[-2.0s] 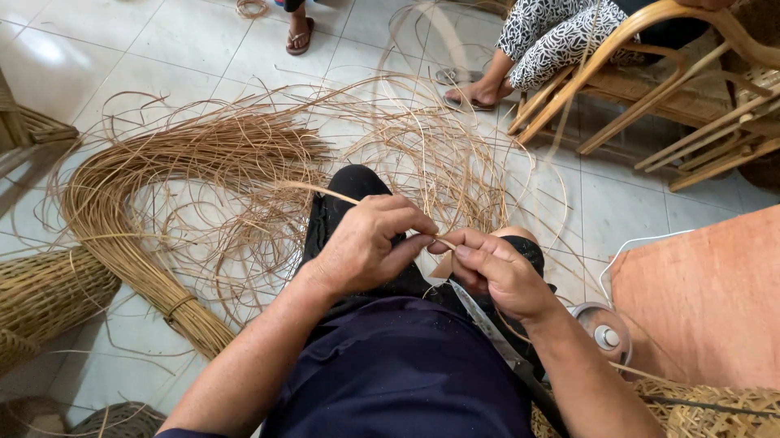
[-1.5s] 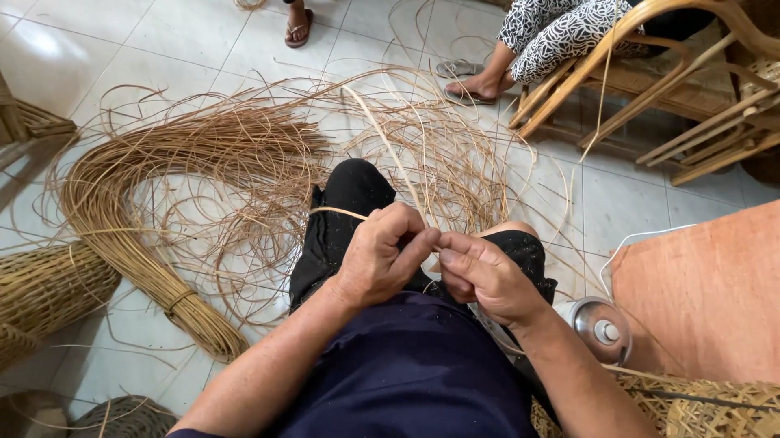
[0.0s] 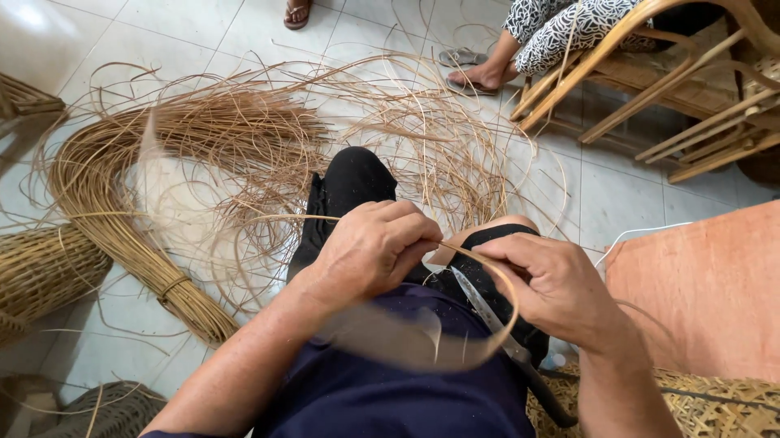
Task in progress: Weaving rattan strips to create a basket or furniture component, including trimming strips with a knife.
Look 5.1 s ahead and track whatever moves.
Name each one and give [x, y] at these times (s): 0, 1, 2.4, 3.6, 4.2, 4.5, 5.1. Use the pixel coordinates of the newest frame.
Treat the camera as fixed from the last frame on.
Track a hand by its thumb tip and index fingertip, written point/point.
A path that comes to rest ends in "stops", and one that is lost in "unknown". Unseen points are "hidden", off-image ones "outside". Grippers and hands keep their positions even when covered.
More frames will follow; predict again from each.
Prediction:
long thin rattan strip: [469, 254] [479, 254] [511, 250] [522, 240] [527, 246] [516, 257] [480, 243]
black-handled knife: [506, 338] [506, 338] [556, 285] [555, 277] [539, 270] [531, 285] [517, 303]
left hand: [439, 244]/[435, 240] [440, 259]/[441, 264] [489, 252]/[483, 255] [504, 246]/[504, 249] [499, 259]/[507, 254] [492, 266]/[498, 262] [463, 246]/[471, 247]
right hand: [483, 262]/[473, 261] [492, 227]/[499, 256] [549, 323]/[539, 295] [554, 313]/[541, 286] [529, 303]/[522, 275] [525, 312]/[515, 284] [520, 339]/[515, 304]

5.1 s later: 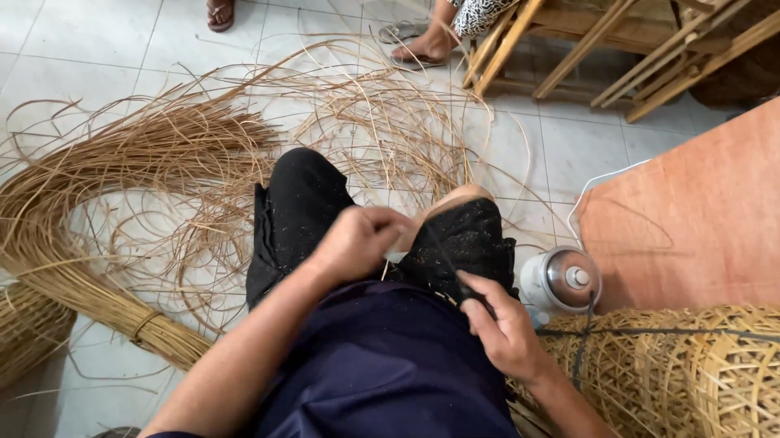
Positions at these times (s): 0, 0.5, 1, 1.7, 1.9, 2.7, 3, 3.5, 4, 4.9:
long thin rattan strip: [412, 221] [106, 116] [404, 207] [370, 225] [359, 229] [357, 255] [357, 260] [351, 247] [342, 255] [333, 245]
black-handled knife: [456, 274] [467, 283] [422, 312] stops
left hand: [395, 229]/[405, 228] [100, 123]/[108, 112] [360, 228]/[376, 229] [342, 243]/[358, 239] [334, 253]/[355, 249] [338, 267]/[358, 264] [337, 270]/[355, 273] [333, 255]/[348, 260] [325, 263]/[342, 265] [268, 288]/[283, 285]
right hand: [472, 307]/[462, 273] [484, 328]/[481, 292] [456, 260]/[444, 238] [380, 213]/[366, 214] [371, 228]/[355, 219] [357, 249]/[358, 248] [367, 247]/[366, 264] [369, 232]/[355, 226] [349, 242]/[376, 261] [434, 165]/[446, 184]

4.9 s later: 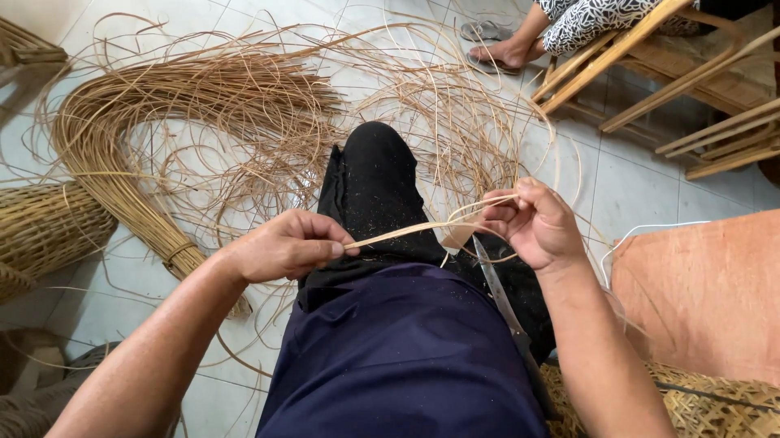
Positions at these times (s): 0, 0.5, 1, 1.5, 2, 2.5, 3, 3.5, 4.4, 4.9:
long thin rattan strip: [408, 230] [393, 224] [351, 187] [453, 216] [489, 219] [495, 203] [512, 182] [495, 233] [483, 249] [470, 255]
black-handled knife: [512, 321] [512, 321] [512, 321] [512, 321] [512, 321] [498, 303] [544, 304] [528, 209] [466, 221] [454, 252]
left hand: [339, 251]/[352, 252] [301, 253]/[314, 258] [291, 227]/[303, 226] [405, 249]/[421, 242] [450, 241]/[463, 238] [455, 229]/[466, 231] [465, 216]/[477, 216] [471, 248]/[483, 248] [466, 260]/[467, 261] [448, 272]/[455, 286]
right hand: [526, 184]/[532, 206] [624, 161]/[628, 179] [720, 50]/[691, 47] [487, 220]/[492, 188] [506, 248]/[502, 222] [509, 326]/[519, 291] [544, 367]/[548, 334] [541, 254]/[546, 198] [485, 262]/[487, 221] [489, 265]/[497, 226]

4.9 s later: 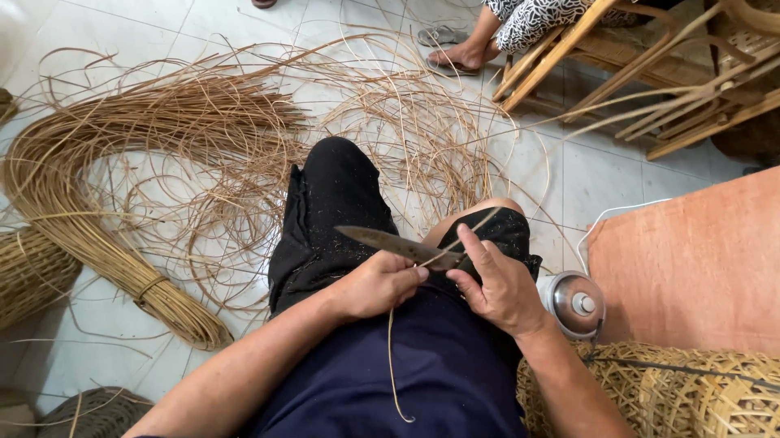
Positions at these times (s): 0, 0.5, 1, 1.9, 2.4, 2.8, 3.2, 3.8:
long thin rattan strip: [439, 255] [372, 157] [494, 212] [448, 215] [469, 217] [464, 222] [457, 223] [453, 233]
black-handled knife: [420, 254] [471, 303] [483, 318] stops
left hand: [419, 275]/[427, 287] [358, 166]/[355, 160] [466, 202]/[462, 201] [390, 213]/[386, 240] [458, 221]/[462, 211] [449, 227]/[453, 234] [446, 220]/[446, 220] [456, 247]/[454, 227]
right hand: [459, 262]/[462, 223] [494, 331]/[497, 302] [509, 225]/[499, 197] [518, 222]/[501, 236] [495, 224]/[478, 234] [482, 224]/[466, 229] [477, 227]/[460, 239] [454, 238]/[447, 249]

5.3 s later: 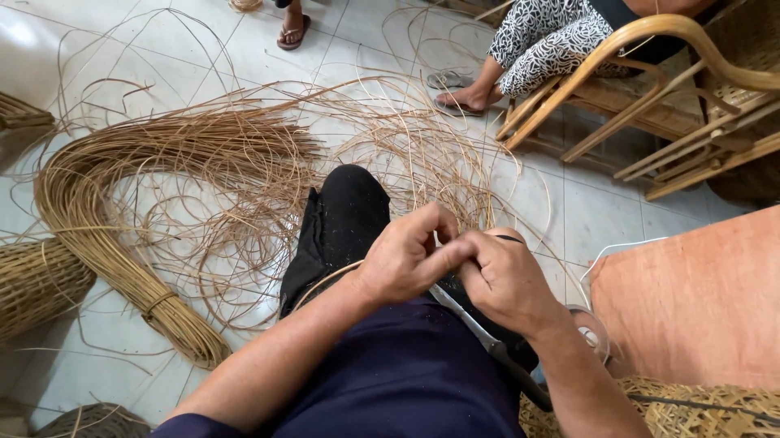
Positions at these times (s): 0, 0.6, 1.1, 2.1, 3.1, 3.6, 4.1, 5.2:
long thin rattan strip: [461, 241] [438, 245] [432, 256] [434, 255] [453, 241] [435, 254] [424, 266] [425, 286]
left hand: [465, 244]/[452, 242] [432, 220]/[431, 220] [416, 242]/[405, 269] [418, 250]/[414, 250] [459, 236]/[443, 248] [424, 223]/[428, 241] [389, 229]/[397, 245] [422, 267]/[421, 288]
right hand: [456, 248]/[452, 265] [451, 254]/[449, 268] [458, 257]/[459, 271] [456, 255]/[456, 269] [461, 254]/[447, 248] [457, 264]/[433, 258] [471, 265]/[450, 266] [441, 283]/[450, 291]

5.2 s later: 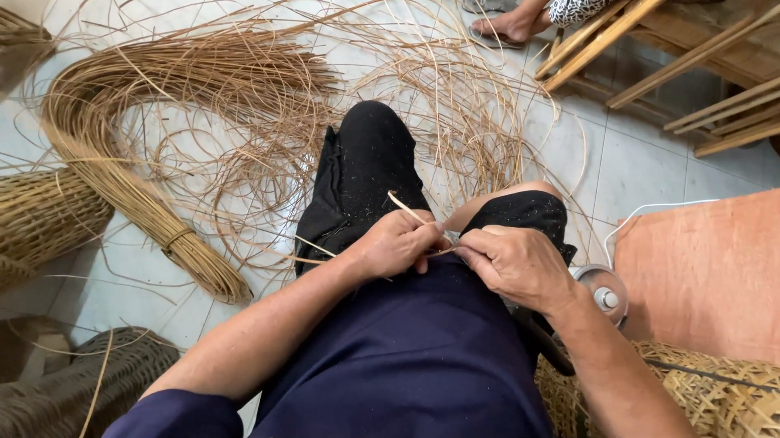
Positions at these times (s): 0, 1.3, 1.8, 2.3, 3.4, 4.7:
long thin rattan strip: [445, 251] [446, 237] [435, 254] [424, 255] [439, 246] [433, 256]
left hand: [443, 230]/[441, 252] [441, 235]/[413, 248] [416, 229]/[413, 259] [376, 227]/[373, 255] [400, 226]/[399, 256] [384, 224]/[383, 254]
right hand: [463, 248]/[472, 257] [452, 241]/[464, 250] [474, 260]/[465, 266] [498, 269]/[493, 252] [490, 250]/[487, 256] [495, 264]/[491, 268]

